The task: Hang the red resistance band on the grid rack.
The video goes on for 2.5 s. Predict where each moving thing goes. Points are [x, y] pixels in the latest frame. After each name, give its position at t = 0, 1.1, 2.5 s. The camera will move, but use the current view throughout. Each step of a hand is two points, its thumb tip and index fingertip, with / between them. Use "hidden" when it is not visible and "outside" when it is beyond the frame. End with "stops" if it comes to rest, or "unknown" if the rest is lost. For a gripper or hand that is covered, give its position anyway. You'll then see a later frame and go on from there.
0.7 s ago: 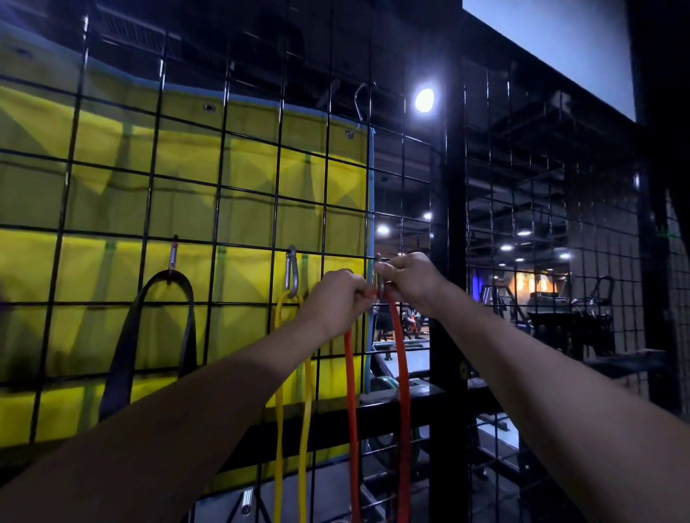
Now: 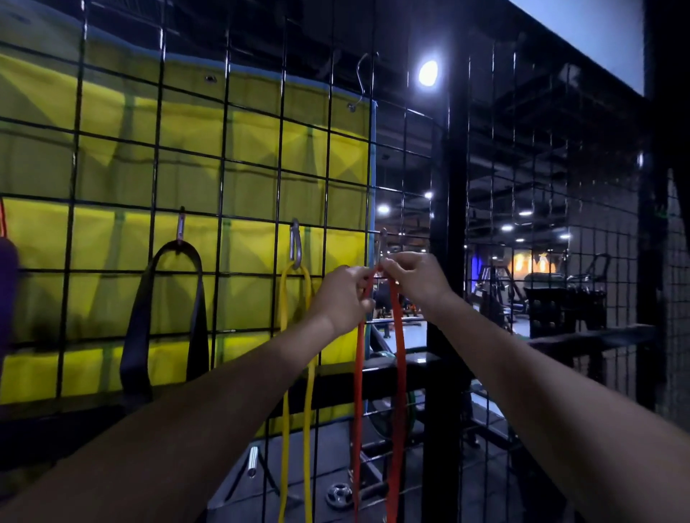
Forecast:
red resistance band: [400, 388] outside outside
left hand: [373, 300]/[375, 268] outside outside
right hand: [381, 261]/[375, 266] outside outside

